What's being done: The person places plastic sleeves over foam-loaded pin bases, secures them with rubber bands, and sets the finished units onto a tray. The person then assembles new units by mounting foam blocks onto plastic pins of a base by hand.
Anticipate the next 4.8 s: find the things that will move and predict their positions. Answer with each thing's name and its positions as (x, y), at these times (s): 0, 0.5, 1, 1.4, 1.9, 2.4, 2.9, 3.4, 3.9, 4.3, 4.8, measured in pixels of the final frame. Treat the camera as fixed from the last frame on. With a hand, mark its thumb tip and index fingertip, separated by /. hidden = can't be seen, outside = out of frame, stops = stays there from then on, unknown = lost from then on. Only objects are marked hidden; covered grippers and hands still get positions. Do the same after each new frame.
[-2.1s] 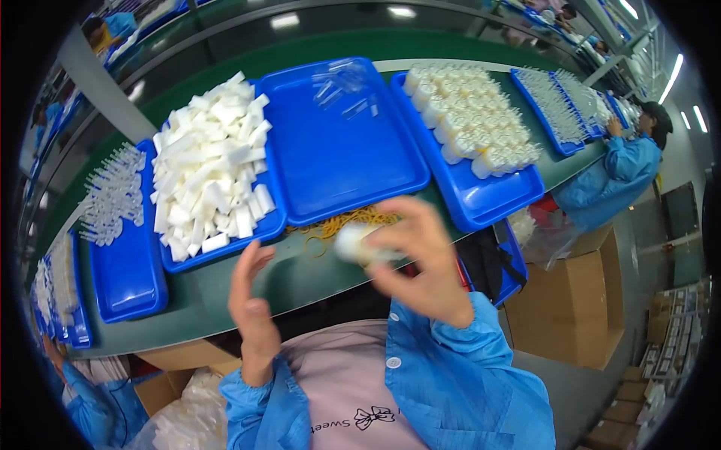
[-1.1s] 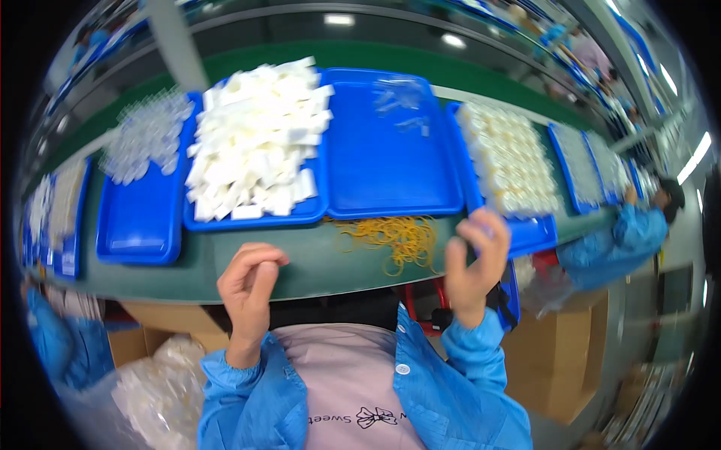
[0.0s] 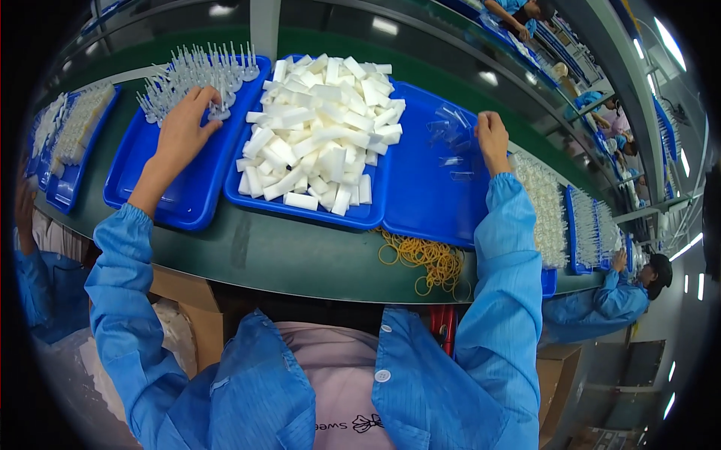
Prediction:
plastic pin base: (217, 108) (200, 123) (280, 269) (282, 272) (297, 279) (296, 280) (347, 320) (349, 321) (350, 315) (347, 308) (345, 300)
white foam block: hidden hidden hidden hidden hidden (392, 153) (429, 261) (416, 267) (404, 273) (393, 281) (366, 284)
left hand: (215, 121)/(216, 104) (195, 120)/(199, 107) (279, 278)/(261, 254) (282, 281)/(265, 265) (301, 289)/(286, 273) (298, 294)/(281, 277) (337, 326)/(341, 309) (343, 330)/(347, 314) (345, 323)/(351, 308) (348, 320)/(349, 289) (342, 312)/(342, 288)
right hand: (480, 115)/(477, 117) (465, 143)/(459, 145) (468, 163)/(451, 153) (443, 170)/(438, 154) (393, 152)/(386, 132) (398, 167)/(395, 150) (441, 243)/(441, 247) (423, 247)/(418, 252) (412, 254)/(407, 260) (409, 277)/(395, 266) (386, 277)/(377, 260)

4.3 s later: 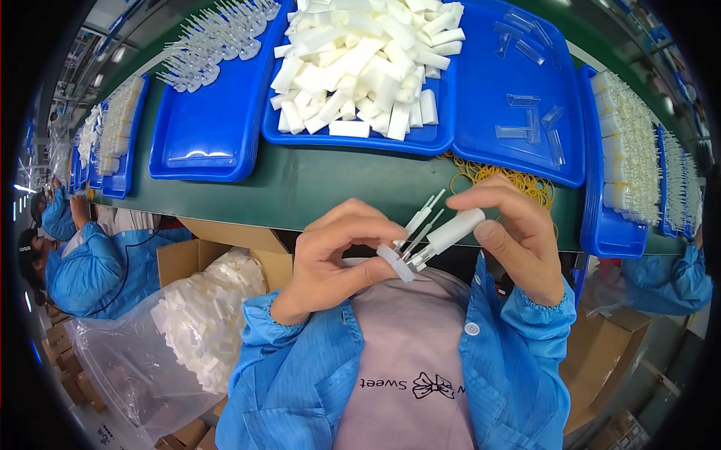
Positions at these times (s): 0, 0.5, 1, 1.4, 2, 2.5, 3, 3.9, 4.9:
plastic pin base: (399, 260) (399, 249) (378, 233) (367, 232) (375, 234) (388, 231) (367, 205) (375, 215) (388, 212)
white foam block: (455, 229) (425, 229) (398, 210) (396, 206) (405, 210) (414, 215) (396, 191) (399, 202) (408, 190)
white foam block: hidden hidden (422, 92) (436, 125) (430, 147) (402, 199) (385, 179) (386, 194) (396, 185)
white foam block: hidden hidden hidden hidden (409, 135) (409, 135) (409, 135) (424, 156) hidden
left hand: (400, 274)/(402, 237) (396, 263)/(394, 235) (370, 243)/(366, 220) (349, 233)/(347, 214) (356, 236)/(355, 218) (382, 237)/(385, 216) (357, 211)/(354, 185) (363, 222)/(374, 212) (376, 222)/(376, 200)
right hand: (476, 225)/(459, 209) (448, 223)/(437, 199) (426, 101)/(429, 86) (451, 127)/(442, 105) (457, 137)/(433, 111) (422, 180)/(412, 165) (433, 145)/(432, 120) (443, 153)/(434, 141) (417, 112)/(415, 90)

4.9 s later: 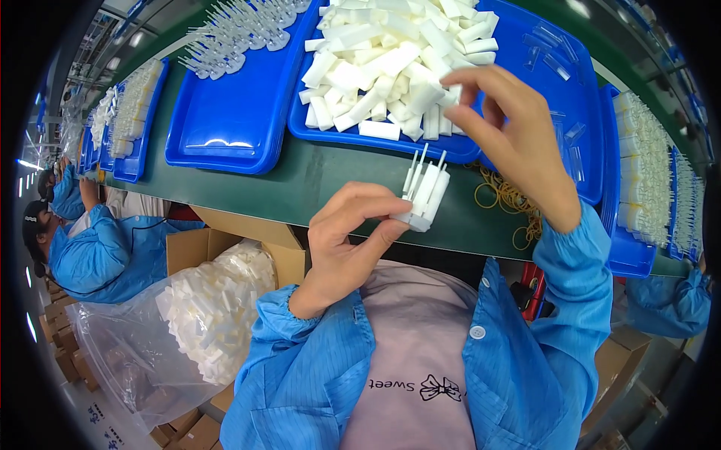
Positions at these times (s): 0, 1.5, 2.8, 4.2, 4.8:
plastic pin base: (415, 217) (421, 237) (396, 216) (430, 225) (389, 214)
white foam block: (436, 196) (449, 224) (418, 194) hidden hidden
white foam block: (425, 190) (437, 214) (406, 188) hidden hidden
white foam block: (451, 97) (459, 181) hidden hidden hidden
left hand: (402, 226)/(405, 204) (398, 255)/(426, 240) (379, 224)/(384, 208) (422, 258)/(406, 209) (393, 224)/(367, 170)
right hand: (451, 119)/(451, 97) (472, 153)/(468, 155) (412, 93)/(413, 77) (442, 214)/(451, 208) (573, 166)/(581, 132)

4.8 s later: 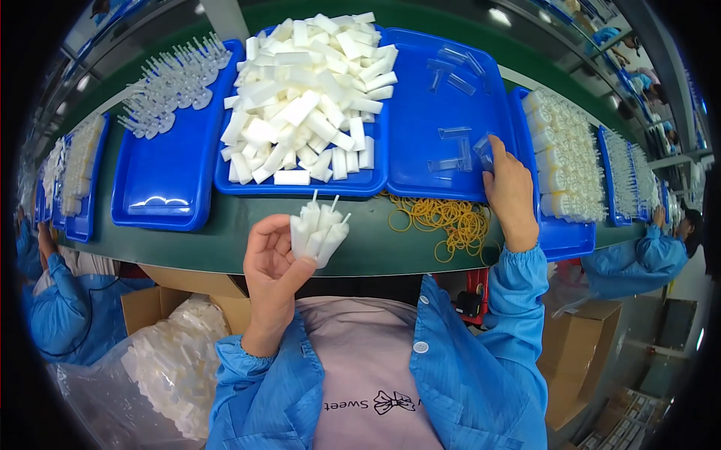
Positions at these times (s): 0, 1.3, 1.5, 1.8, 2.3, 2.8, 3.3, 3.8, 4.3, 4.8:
plastic pin base: (312, 250) (325, 259) (312, 259) (312, 251) (317, 257) (321, 234) (335, 235) (347, 255) (320, 245) (324, 245)
clear plastic sleeve: hidden (376, 228) (369, 240) (363, 244) (370, 225) (390, 208) (385, 228) (380, 256) (350, 249) (356, 246)
clear plastic sleeve: (444, 164) (444, 164) (444, 164) (444, 164) (444, 164) (444, 164) (444, 164) (444, 164) (444, 164) (431, 190)
left hand: (316, 258)/(288, 213) (343, 276)/(325, 241) (332, 273)/(315, 241) (326, 263)/(317, 237) (336, 259)/(331, 233) (334, 256)/(303, 202) (343, 257)/(327, 214) (357, 279)/(341, 232) (344, 266)/(330, 217) (353, 269)/(337, 218)
right hand: (490, 174)/(493, 141) (373, 254)/(390, 197) (364, 264)/(382, 215) (359, 264)/(377, 223) (374, 242)/(385, 197) (410, 201)/(407, 180) (405, 225)/(412, 207) (395, 257)/(405, 235) (442, 188)/(442, 163) (429, 200)/(418, 186)

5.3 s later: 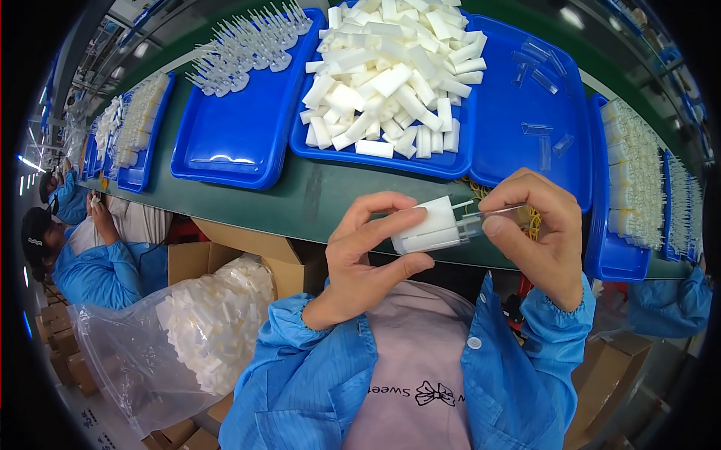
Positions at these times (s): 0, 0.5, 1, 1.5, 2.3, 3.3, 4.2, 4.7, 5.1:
plastic pin base: (403, 234) (400, 234) (402, 234) (399, 237) (397, 229) (416, 232) (409, 219) (418, 232) (421, 238)
clear plastic sleeve: (493, 220) (504, 208) (488, 219) (475, 211) (468, 213) (451, 243) (444, 227) (456, 229) (457, 234)
clear plastic sleeve: (537, 128) (537, 128) (537, 128) (537, 128) (537, 128) (537, 128) (527, 152) (515, 177) (505, 188)
left hand: (430, 269)/(420, 214) (426, 265)/(417, 213) (428, 258)/(420, 210) (425, 258)/(422, 219) (423, 250)/(417, 212) (418, 257)/(407, 215) (408, 240)/(399, 182) (419, 252)/(414, 202) (421, 261)/(421, 219)
right hand: (492, 222)/(494, 208) (498, 212)/(498, 201) (476, 222)/(479, 209) (466, 218)/(466, 205) (462, 223)/(461, 204) (477, 249)/(496, 234) (537, 134)/(526, 105) (505, 168)/(510, 152) (510, 174)/(505, 163)

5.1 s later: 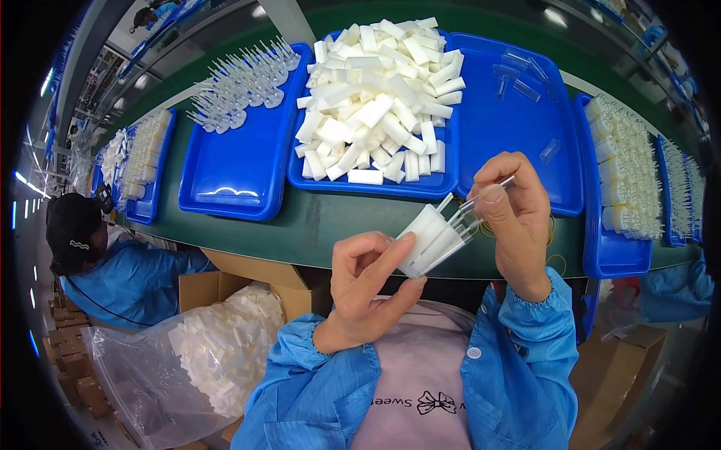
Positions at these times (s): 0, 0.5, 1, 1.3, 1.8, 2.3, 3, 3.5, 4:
plastic pin base: (411, 256) (423, 259) (427, 268) (428, 269) (427, 266) (400, 251) (401, 242) (390, 239) (392, 238)
clear plastic sleeve: (446, 250) (457, 252) (461, 262) (461, 263) hidden hidden hidden hidden hidden
clear plastic sleeve: (482, 202) (484, 208) (482, 211) (487, 213) (485, 219) (460, 225) (471, 223) (444, 223) (443, 223)
left hand: (414, 278)/(408, 239) (423, 281)/(420, 239) (430, 292)/(434, 250) (434, 288)/(441, 247) (429, 287)/(439, 250) (400, 272)/(410, 243) (422, 266)/(392, 218) (405, 242)/(401, 227) (407, 243)/(403, 227)
right hand: (485, 189)/(482, 179) (473, 203)/(476, 197) (468, 209)/(475, 205) (468, 214)/(479, 207) (477, 214)/(482, 212) (473, 223)/(463, 210) (476, 226)/(487, 204) (469, 219)/(477, 204) (473, 212)/(474, 202)

